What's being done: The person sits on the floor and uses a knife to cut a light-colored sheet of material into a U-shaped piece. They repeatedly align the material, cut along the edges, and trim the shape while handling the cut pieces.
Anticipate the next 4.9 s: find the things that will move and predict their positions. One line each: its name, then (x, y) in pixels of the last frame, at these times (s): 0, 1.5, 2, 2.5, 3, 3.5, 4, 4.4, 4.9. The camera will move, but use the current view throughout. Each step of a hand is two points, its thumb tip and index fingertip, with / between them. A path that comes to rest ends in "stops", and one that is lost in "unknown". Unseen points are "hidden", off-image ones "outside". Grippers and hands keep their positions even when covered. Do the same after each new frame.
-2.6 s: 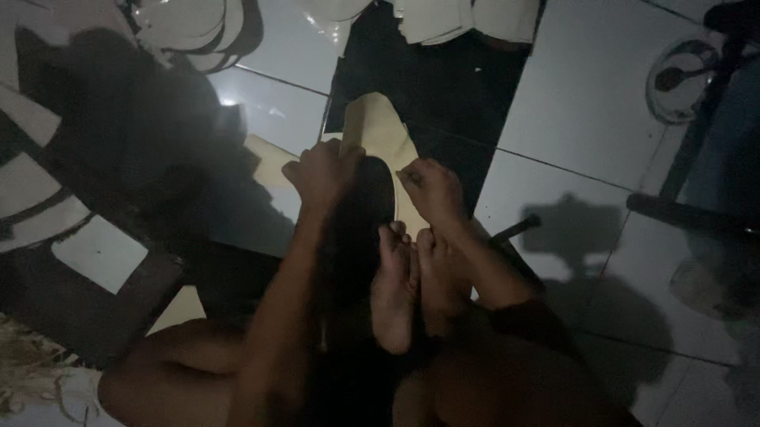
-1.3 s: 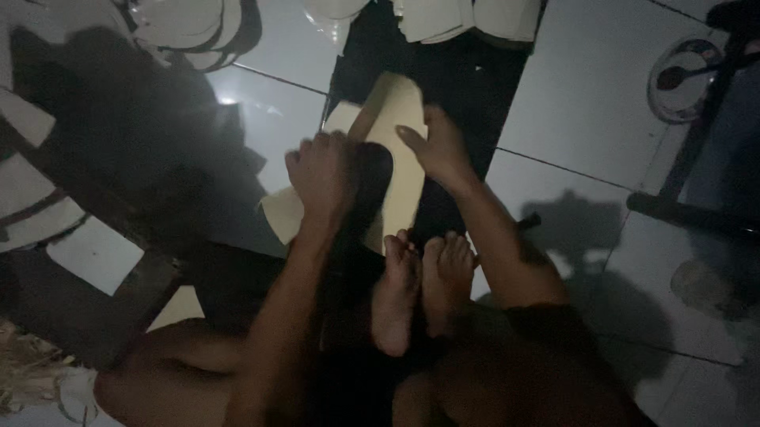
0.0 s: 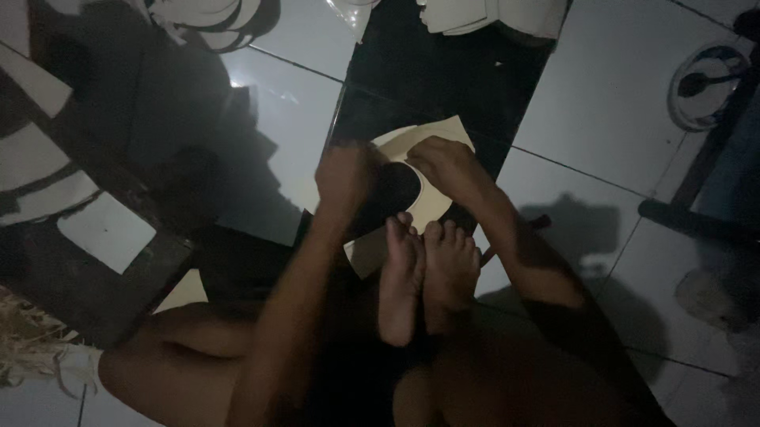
cream U-shaped shoe upper with glossy face: (437, 160) (426, 165) (434, 153) (424, 156) (399, 102) (388, 92) (384, 83) (382, 86) (378, 89)
small dark cobbler's hammer: (522, 229) (522, 229) (522, 229) (527, 227) (532, 225) (468, 213) (444, 125) (449, 196) (442, 149)
left hand: (370, 160)/(364, 158) (342, 189)/(349, 179) (394, 161)/(384, 127) (341, 189)/(328, 155) (337, 168)/(333, 171) (430, 216)/(430, 202) (431, 211)/(426, 203) stops
right hand: (412, 163)/(413, 155) (356, 182)/(347, 169) (396, 160)/(392, 123) (484, 206)/(502, 175) (517, 237)/(524, 216) (451, 209)/(444, 192) (426, 128)/(425, 119) (435, 199)/(428, 174) (428, 154)/(428, 136)

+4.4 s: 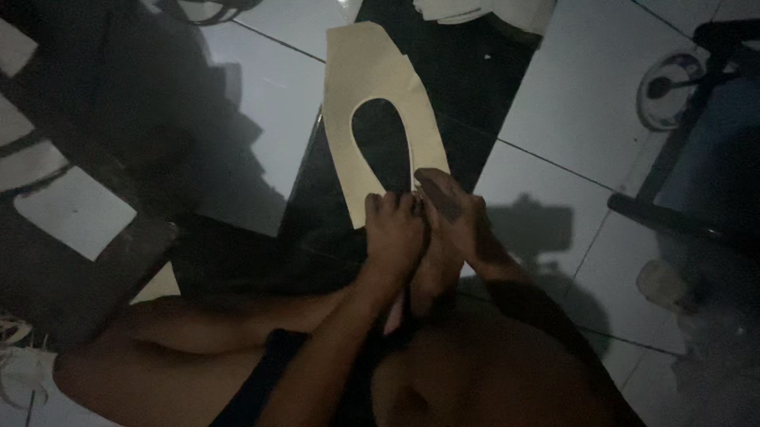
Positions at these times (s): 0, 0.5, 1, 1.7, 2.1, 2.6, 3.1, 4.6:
small dark cobbler's hammer: (442, 196) (435, 150) (447, 212) (416, 79) (439, 105) (442, 95) (437, 77) (511, 192)
left hand: (415, 218)/(413, 206) (419, 216)/(409, 204) (408, 211)/(404, 217) (420, 183)/(410, 160) (438, 183)/(413, 153) (429, 185)/(406, 153) (439, 190)/(411, 153) (351, 182)/(340, 163)
right hand: (426, 200)/(420, 175) (418, 155)/(418, 138) (429, 211)/(421, 197) (397, 91)/(400, 87) (422, 110)/(421, 98) (423, 103)/(418, 94) (417, 84)/(414, 77) (480, 189)/(482, 179)

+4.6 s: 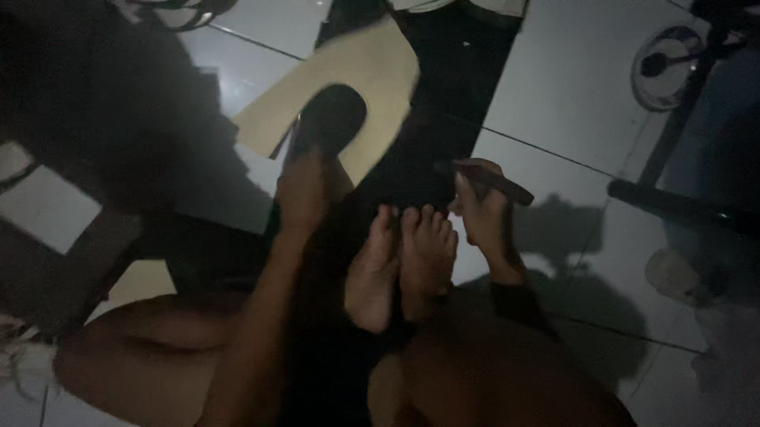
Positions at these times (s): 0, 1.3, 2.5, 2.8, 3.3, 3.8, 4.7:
cream U-shaped shoe upper with glossy face: (362, 78) (377, 96) (392, 138) (395, 154) (373, 190) (377, 196) (368, 203)
small dark cobbler's hammer: (489, 180) (411, 158) (414, 167) (410, 152) (413, 178) (432, 122) (435, 76)
left hand: (331, 176)/(320, 157) (369, 173)/(363, 145) (363, 194)/(375, 178) (366, 200)/(371, 187) (342, 179)/(352, 166) (391, 178)/(389, 173) (404, 187)/(401, 159)
right hand: (458, 179)/(461, 169) (394, 164)/(390, 150) (396, 171)/(388, 162) (393, 152)/(387, 142) (393, 179)/(389, 168) (403, 123)/(407, 117) (410, 78)/(415, 71)

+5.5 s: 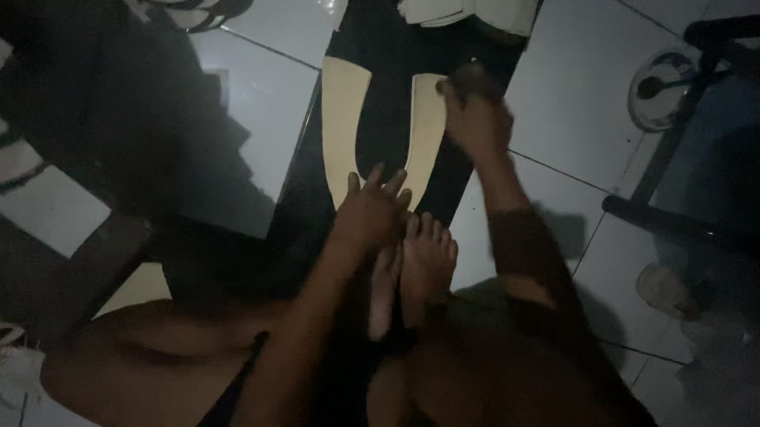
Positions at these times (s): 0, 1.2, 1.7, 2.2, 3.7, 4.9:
cream U-shaped shoe upper with glossy face: (372, 202) (390, 204) (377, 188) (403, 155) hidden outside
small dark cobbler's hammer: (471, 83) (482, 226) (487, 244) (479, 249) stops
left hand: (406, 218)/(406, 192) (371, 215)/(374, 183) (347, 192)/(339, 184) (229, 182)/(316, 165) (314, 263)/(321, 252) outside
right hand: (447, 92)/(455, 102) (432, 231)/(432, 210) (478, 249)/(483, 227) (466, 204)/(471, 185) unknown

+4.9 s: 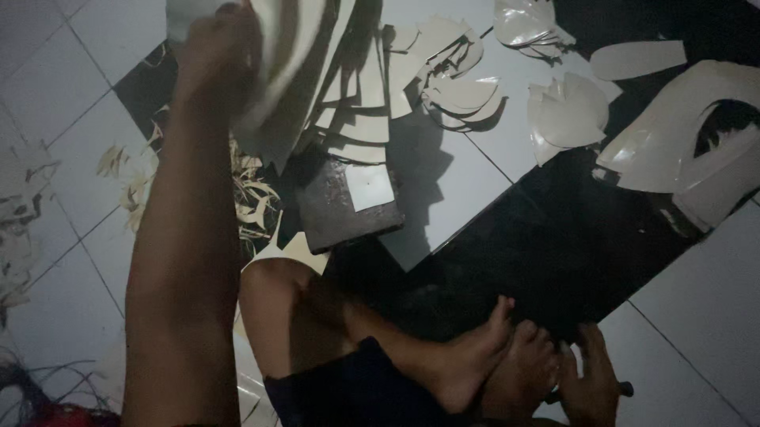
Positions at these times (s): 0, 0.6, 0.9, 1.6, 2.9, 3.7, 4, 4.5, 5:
small dark cobbler's hammer: (594, 393) (594, 393) (594, 393) (594, 393) (594, 393) (634, 411) (675, 377) (646, 313) (646, 315)
cream U-shaped shoe upper with tan tip: (267, 65) (221, 93) (537, 213) (523, 167) (487, 209) (504, 238) (498, 236) (498, 235) (506, 236)
left hand: (257, 31)/(247, 31) (248, 76)/(238, 60) (530, 262)/(537, 247) (517, 239)/(543, 221) (542, 281)/(561, 271) (602, 290)/(610, 284) (585, 290)/(603, 281) (590, 293)/(607, 284) (584, 287)/(598, 281)
right hand: (565, 341)/(583, 321) (564, 329)/(576, 315) (570, 329)/(593, 285) (568, 271)/(589, 252) (585, 293)/(575, 277) (549, 358)/(562, 359) (639, 376)/(640, 374) (640, 308)/(641, 292) (632, 312)/(634, 304)

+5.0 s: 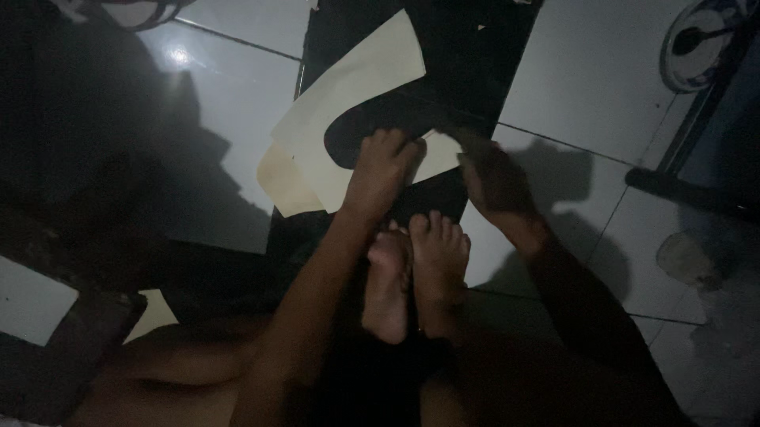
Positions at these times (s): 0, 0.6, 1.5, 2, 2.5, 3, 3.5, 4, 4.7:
small dark cobbler's hammer: (475, 148) (458, 149) (434, 162) (427, 165) (414, 172) (405, 176) (427, 165) (436, 153) (425, 165)
cream U-shaped shoe upper with tan tip: (312, 157) (312, 155) (311, 156) (308, 159) (306, 160) (307, 154) (318, 150) (329, 140) (335, 140)
left hand: (412, 162)/(420, 147) (408, 163)/(416, 146) (397, 164)/(397, 156) (387, 171)/(384, 164) (388, 171)/(381, 166) (374, 181)/(379, 167) (392, 169)/(389, 165) (400, 164)/(400, 146) (402, 166)/(404, 158)
right hand: (462, 156)/(461, 144) (446, 163)/(438, 133) (431, 170)/(418, 137) (426, 173)/(412, 141) (418, 182)/(406, 150) (412, 183)/(396, 152) (430, 169)/(415, 146) (440, 163)/(426, 133) (433, 175)/(419, 141)

